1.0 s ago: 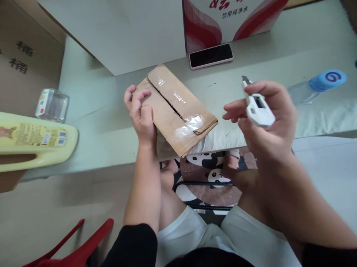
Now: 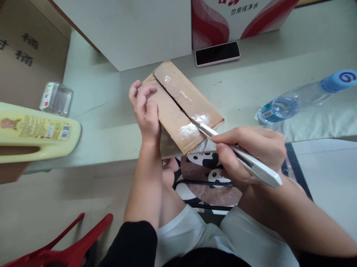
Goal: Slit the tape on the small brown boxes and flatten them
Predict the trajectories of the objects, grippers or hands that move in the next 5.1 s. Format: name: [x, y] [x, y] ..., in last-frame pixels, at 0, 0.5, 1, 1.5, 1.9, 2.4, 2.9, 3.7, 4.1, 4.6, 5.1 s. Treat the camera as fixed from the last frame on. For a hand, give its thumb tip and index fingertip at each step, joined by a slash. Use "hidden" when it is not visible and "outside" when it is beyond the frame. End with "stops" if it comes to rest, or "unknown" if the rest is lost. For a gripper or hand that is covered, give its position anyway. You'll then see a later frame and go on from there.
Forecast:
white utility knife: [237, 152] [230, 158] [243, 159] [240, 156] [260, 154] [291, 154] [228, 111] hidden hidden hidden hidden
small brown cardboard box: [181, 107] [183, 108] [184, 108] [185, 108] [184, 107] [188, 106] [170, 108] [189, 95] [185, 95] [195, 97] [180, 101]
left hand: [151, 98]/[155, 93] [153, 99]/[157, 94] [154, 98]/[159, 94] [154, 99]/[159, 94] [155, 98]/[159, 94] [155, 98]/[158, 93] [137, 98]/[139, 88] [142, 99]/[144, 100] [131, 91]/[151, 91] unknown
right hand: [218, 142]/[211, 149] [217, 150]/[215, 159] [223, 147]/[221, 156] [221, 143]/[221, 154] [234, 143]/[232, 156] [256, 146]/[251, 154] [219, 125]/[224, 100] [224, 120]/[213, 100] [216, 119]/[218, 102] [237, 102]/[231, 112] [245, 99]/[239, 106]

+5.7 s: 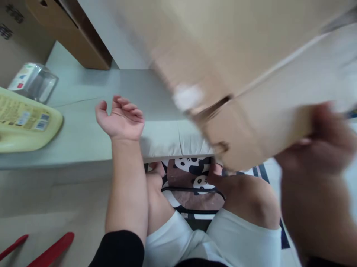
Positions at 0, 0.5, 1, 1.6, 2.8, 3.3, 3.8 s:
small brown cardboard box: [245, 67] [273, 48] [297, 32] hidden hidden hidden hidden
small brown cardboard box: [75, 36] [75, 36] [75, 36] [75, 36] [97, 78] [179, 121] [189, 118]
left hand: [102, 98]/[116, 96] [113, 95]/[123, 101] [112, 93]/[126, 97] [90, 103]/[100, 105] outside/[1, 133] [118, 93]/[129, 93] [136, 93]/[135, 85]

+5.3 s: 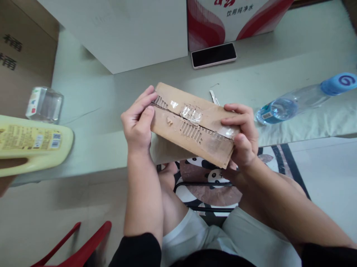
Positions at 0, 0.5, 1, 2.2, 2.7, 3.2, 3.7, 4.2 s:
small brown cardboard box: [192, 125] [191, 124] [193, 124] [196, 123] [184, 116] [211, 82] [219, 101] [195, 126]
left hand: [153, 106]/[157, 96] [153, 107]/[157, 98] [153, 105]/[157, 99] [150, 110]/[156, 100] [126, 107]/[130, 99] [157, 102]/[167, 106] [189, 127]/[178, 136] [163, 106]/[161, 98]
right hand: [236, 138]/[220, 126] [231, 139]/[220, 125] [235, 135]/[219, 127] [232, 132]/[217, 125] [230, 115]/[219, 111] [224, 129]/[215, 113] [235, 125]/[227, 103] [224, 122]/[213, 114]

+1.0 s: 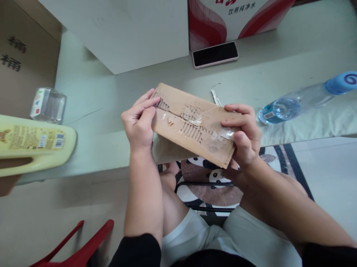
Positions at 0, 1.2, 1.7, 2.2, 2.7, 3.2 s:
small brown cardboard box: [194, 125] [192, 124] [177, 117] [199, 82] [209, 100] [190, 123]
left hand: [154, 105]/[158, 99] [151, 110]/[157, 100] [127, 107]/[131, 99] [158, 102]/[168, 106] [191, 127]/[179, 136] [164, 107]/[162, 98]
right hand: [236, 136]/[220, 127] [234, 132]/[219, 125] [232, 115]/[221, 110] [226, 129]/[216, 113] [237, 125]/[229, 103] [225, 122]/[215, 113]

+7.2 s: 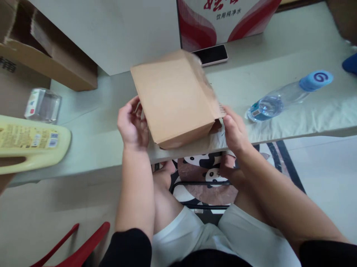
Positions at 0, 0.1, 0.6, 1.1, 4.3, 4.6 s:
small brown cardboard box: [176, 100] [180, 101] [183, 102] [186, 99] hidden hidden
left hand: [127, 102]/[139, 99] [129, 101]/[137, 100] [138, 100]/[148, 104] [139, 102]/[152, 107] [99, 111]/[111, 121] [81, 124]/[96, 135]
right hand: [223, 115]/[208, 109] [220, 118]/[212, 103] [212, 125]/[211, 101] [220, 111]/[217, 105] unknown

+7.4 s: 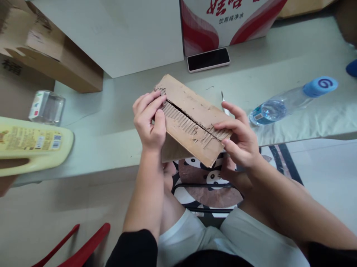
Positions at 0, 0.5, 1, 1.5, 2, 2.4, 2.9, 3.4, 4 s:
small brown cardboard box: [190, 122] [192, 127] [192, 125] [194, 124] [195, 124] [194, 123] [176, 111] [184, 82] [201, 101]
left hand: [159, 110]/[167, 98] [155, 111]/[156, 96] [153, 108]/[157, 99] [155, 107]/[160, 99] [156, 106]/[160, 99] [154, 107]/[160, 101] [128, 108]/[130, 100] [155, 106]/[166, 110] [166, 108]/[163, 104]
right hand: [220, 142]/[212, 130] [230, 151]/[216, 130] [215, 159]/[211, 133] [217, 157]/[214, 131] [218, 157]/[214, 130] [219, 160]/[214, 130] [228, 125]/[219, 112] [216, 148]/[215, 115] [221, 141]/[222, 116]

